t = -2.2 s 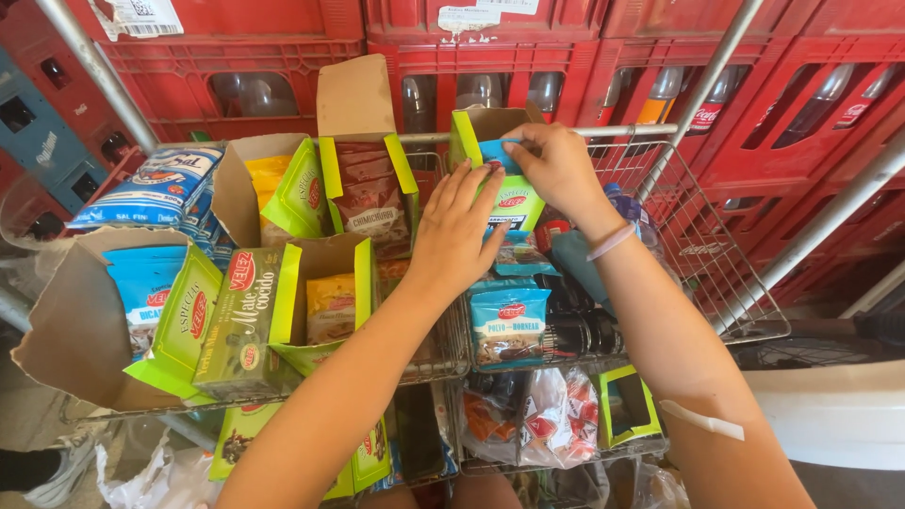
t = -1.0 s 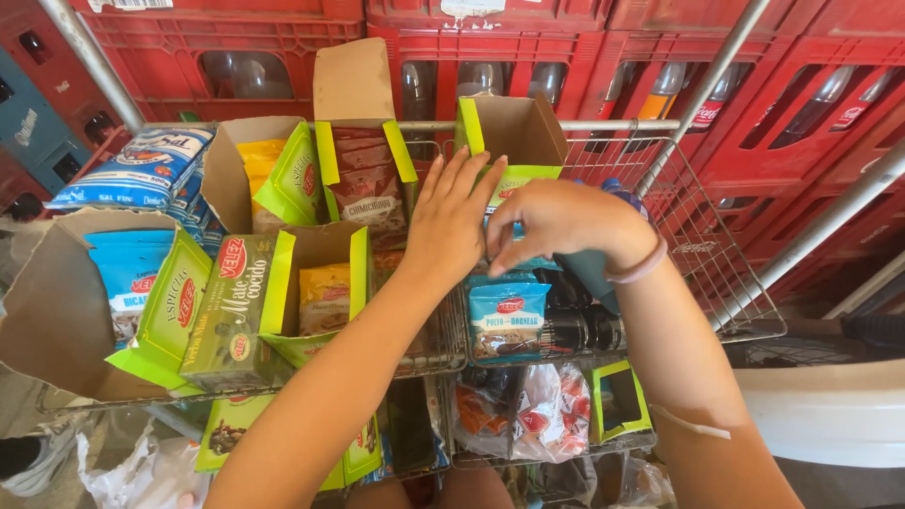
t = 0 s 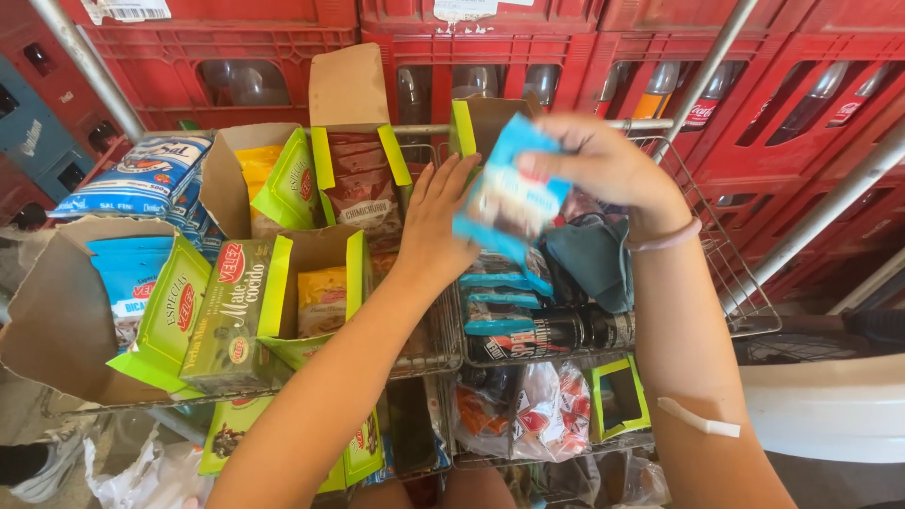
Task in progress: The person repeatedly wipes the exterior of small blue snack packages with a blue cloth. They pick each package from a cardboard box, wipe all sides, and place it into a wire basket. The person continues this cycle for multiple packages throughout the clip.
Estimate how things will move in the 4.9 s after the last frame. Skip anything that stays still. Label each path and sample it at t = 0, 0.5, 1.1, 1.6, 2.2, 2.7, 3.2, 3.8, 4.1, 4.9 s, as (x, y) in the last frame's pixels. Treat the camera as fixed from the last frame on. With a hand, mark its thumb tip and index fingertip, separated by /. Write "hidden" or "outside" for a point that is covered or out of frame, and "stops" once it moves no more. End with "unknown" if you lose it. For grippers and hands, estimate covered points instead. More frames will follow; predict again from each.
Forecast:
small blue snack packet: (513, 188) (533, 128) (499, 147) hidden hidden hidden hidden hidden hidden hidden
small blue snack packet: (534, 269) (534, 269) (534, 269) (534, 269) (534, 269) (543, 259) (548, 262) (529, 103) (524, 114) hidden
left hand: (481, 218)/(490, 175) (490, 218)/(496, 170) (492, 225)/(501, 176) (487, 224)/(499, 173) (493, 217)/(500, 159) (528, 240)/(500, 247) (531, 231)/(516, 239) (488, 49)/(478, 71) (494, 75)/(485, 77) (525, 115)/(522, 107)
right hand: (519, 166)/(512, 167) (551, 100)/(560, 105) (506, 141)/(506, 134) (517, 133)/(514, 122) (524, 171)/(534, 141) (517, 182)/(524, 169) (533, 139)/(529, 161) (574, 111)/(557, 132) (566, 119)/(553, 142) (544, 133)/(545, 150)

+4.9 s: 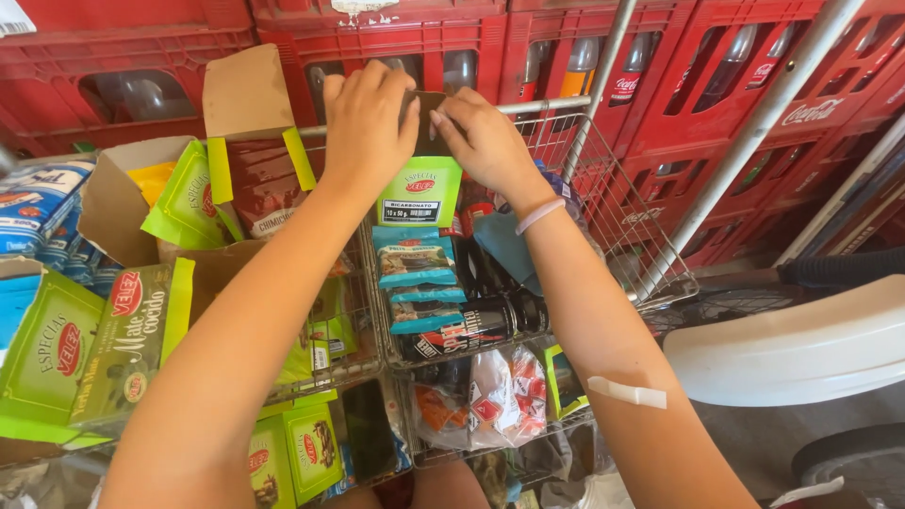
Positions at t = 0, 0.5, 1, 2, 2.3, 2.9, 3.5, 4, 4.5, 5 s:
small blue snack packet: (414, 260) (414, 260) (414, 260) (414, 260) (414, 260) (414, 260) (431, 262) (415, 235) (378, 155) (373, 147)
left hand: (414, 100)/(410, 92) (395, 191)/(392, 156) (382, 184)/(388, 145) (393, 185)/(390, 147) (391, 183)/(391, 149) (396, 186)/(390, 148) (427, 280)/(435, 262) (400, 220)/(410, 228) (347, 153)/(354, 135) (353, 151)/(343, 123)
right hand: (435, 117)/(442, 135) (400, 117)/(419, 122) (378, 276)/(385, 246) (409, 284)/(402, 245) (390, 195)/(397, 187) (418, 178)/(417, 160) (415, 175)/(412, 157) (403, 178)/(406, 164) (385, 169)/(390, 147) (372, 161)/(372, 136)

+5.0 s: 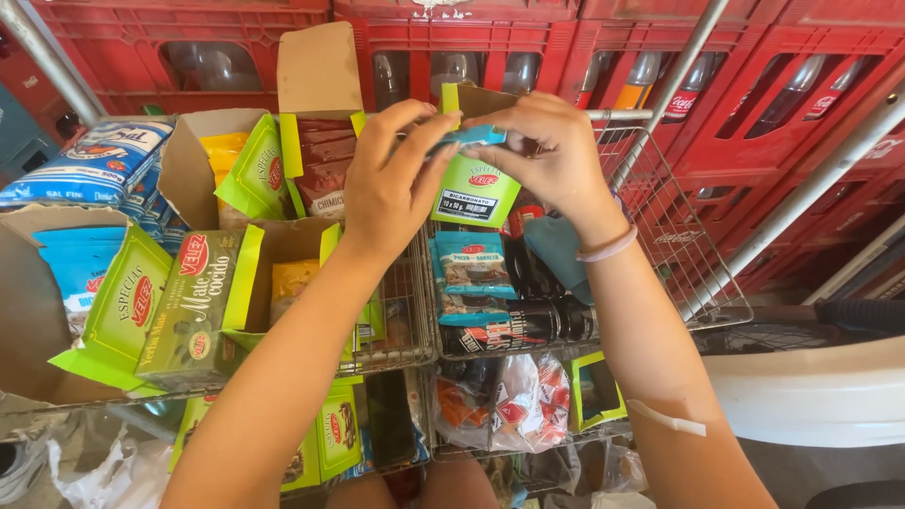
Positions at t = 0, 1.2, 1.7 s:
small blue snack packet: (470, 139) (510, 117) (475, 142)
left hand: (450, 141)/(449, 112) (461, 181)/(459, 146) (456, 186)/(464, 153)
right hand: (465, 152)/(469, 128) (538, 125)/(513, 110) (507, 141)/(480, 130)

